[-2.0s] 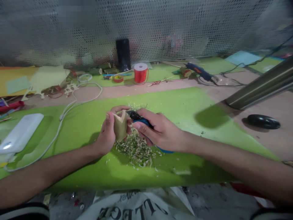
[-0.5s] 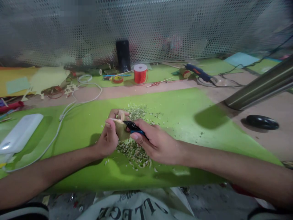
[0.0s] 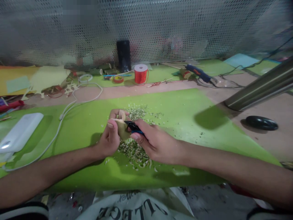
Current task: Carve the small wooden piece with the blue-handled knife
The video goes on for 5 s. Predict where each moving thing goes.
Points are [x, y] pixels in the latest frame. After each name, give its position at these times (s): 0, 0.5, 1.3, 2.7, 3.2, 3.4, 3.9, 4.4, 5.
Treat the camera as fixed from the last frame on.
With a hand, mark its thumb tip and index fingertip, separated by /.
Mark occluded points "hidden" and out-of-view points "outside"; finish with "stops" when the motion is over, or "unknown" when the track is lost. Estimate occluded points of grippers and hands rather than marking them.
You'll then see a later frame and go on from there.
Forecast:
notched bamboo piece: [122, 128] [119, 127] [119, 128] [121, 126] [121, 133] [121, 133] [122, 135] [124, 134] [127, 135]
blue-handled utility knife: [137, 129] [139, 131] [140, 133] [154, 142] [156, 141] [156, 141] [155, 140] [149, 126] [154, 118]
left hand: [113, 119]/[126, 117] [128, 130]/[128, 123] [132, 131]/[128, 119] [131, 133]/[131, 122] [126, 123]/[132, 123] [126, 124]/[132, 124] [126, 125]/[132, 126] [129, 125]/[133, 125] [132, 123]/[142, 134]
right hand: [132, 135]/[128, 130] [134, 138]/[131, 135] [132, 140]/[131, 137] [132, 134]/[131, 144] [133, 133]/[138, 142] [133, 134]/[140, 143] [133, 139]/[136, 148] [137, 129]/[141, 126] [148, 123]/[149, 122]

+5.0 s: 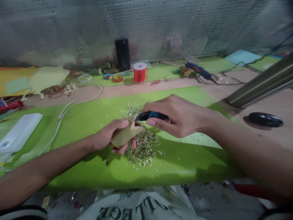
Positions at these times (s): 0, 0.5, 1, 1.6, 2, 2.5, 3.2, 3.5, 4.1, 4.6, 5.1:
notched bamboo piece: [126, 134] [127, 127] [125, 129] [124, 130] [124, 134] [124, 135] [124, 137] [125, 137] [124, 131] stops
blue-handled utility knife: [154, 116] [152, 116] [146, 122] [141, 125] [148, 127] [146, 127] [146, 129] [145, 128] [147, 121] stops
left hand: [131, 121]/[142, 132] [127, 115]/[137, 117] [128, 117]/[133, 117] [130, 116]/[129, 120] [134, 119]/[133, 122] [133, 121]/[134, 124] [136, 124]/[135, 130] [135, 124]/[133, 130] [131, 117]/[132, 122] [129, 116]/[131, 120] [128, 115]/[130, 120]
right hand: [147, 121]/[149, 120] [147, 120]/[146, 122] [143, 125]/[140, 126] [141, 128]/[138, 128] [137, 138]/[144, 128] [138, 146]/[146, 129] [142, 151]/[147, 131] [142, 151]/[148, 130] [141, 145]/[151, 123] [140, 141]/[147, 122] [138, 140]/[146, 120]

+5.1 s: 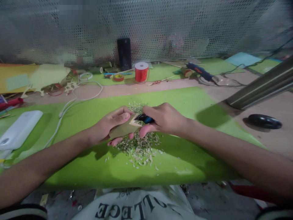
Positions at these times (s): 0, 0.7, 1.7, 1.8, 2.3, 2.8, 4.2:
notched bamboo piece: [125, 128] [124, 132] [124, 128] [124, 130] [124, 132] [125, 127] [125, 117]
blue-handled utility knife: [146, 119] [144, 125] [146, 122] [146, 123] [145, 127] [146, 121] [145, 116]
left hand: [130, 114]/[131, 119] [134, 120]/[132, 124] [133, 117]/[131, 120] [133, 117]/[132, 121] [134, 118]/[133, 124] [132, 114]/[129, 120] [126, 119]/[130, 112]
right hand: [139, 138]/[147, 119] [137, 143]/[143, 124] [139, 139]/[146, 124] [139, 140]/[146, 125] [137, 147]/[142, 127] [136, 135]/[146, 123] [131, 119]/[144, 119]

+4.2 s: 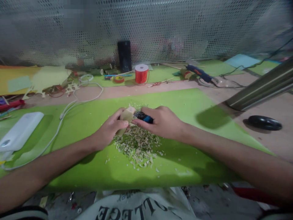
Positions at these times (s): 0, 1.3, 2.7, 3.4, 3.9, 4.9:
notched bamboo piece: [125, 119] [130, 136] [130, 137] [129, 135] stops
blue-handled utility knife: [146, 118] [144, 130] [145, 129] [143, 133] [145, 131] [147, 124]
left hand: [127, 121]/[130, 113] [137, 148]/[135, 133] [139, 149]/[134, 129] [140, 144]/[133, 127] [136, 141]/[133, 125] [133, 137]/[134, 124]
right hand: [132, 121]/[144, 121] [131, 148]/[135, 125] [132, 150]/[141, 125] [131, 144]/[134, 126] [132, 144]/[135, 126] [136, 127]/[140, 123]

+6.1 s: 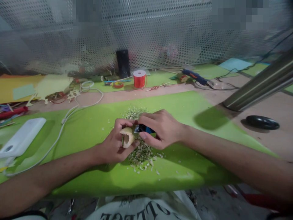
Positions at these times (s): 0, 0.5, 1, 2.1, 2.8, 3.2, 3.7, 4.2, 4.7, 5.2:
blue-handled utility knife: [146, 129] [144, 131] [138, 130] [134, 136] [135, 134] [133, 132] [131, 133] [134, 131] [133, 135] [135, 131]
left hand: [136, 143]/[135, 129] [137, 144]/[134, 130] [138, 147]/[136, 141] [138, 151]/[134, 152] [137, 148]/[135, 144] [135, 146]/[134, 143] [135, 145]/[133, 146] [136, 146]/[133, 140] [137, 146]/[133, 141] [136, 147]/[134, 133]
right hand: [139, 134]/[137, 128] [138, 135]/[137, 131] [136, 133]/[137, 131] [133, 135]/[136, 134] [136, 132]/[138, 132] [132, 134]/[137, 131] [132, 133]/[133, 131] [135, 130]/[137, 130] [134, 133]/[135, 133] [137, 128]/[139, 132]

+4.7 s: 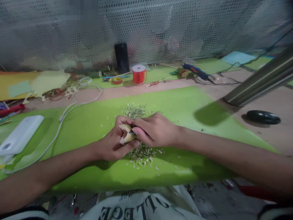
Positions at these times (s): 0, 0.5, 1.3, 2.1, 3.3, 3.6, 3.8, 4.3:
blue-handled utility knife: [132, 131] [134, 127] [133, 128] [136, 122] [133, 124] stops
left hand: [136, 142]/[132, 138] [135, 143]/[133, 129] [137, 145]/[133, 139] [135, 143]/[136, 130] [133, 141]/[131, 125] stops
right hand: [133, 129]/[134, 129] [136, 125]/[138, 128] [135, 127]/[139, 128] [137, 120]/[140, 123] [133, 126]/[137, 127] [135, 124]/[139, 126] stops

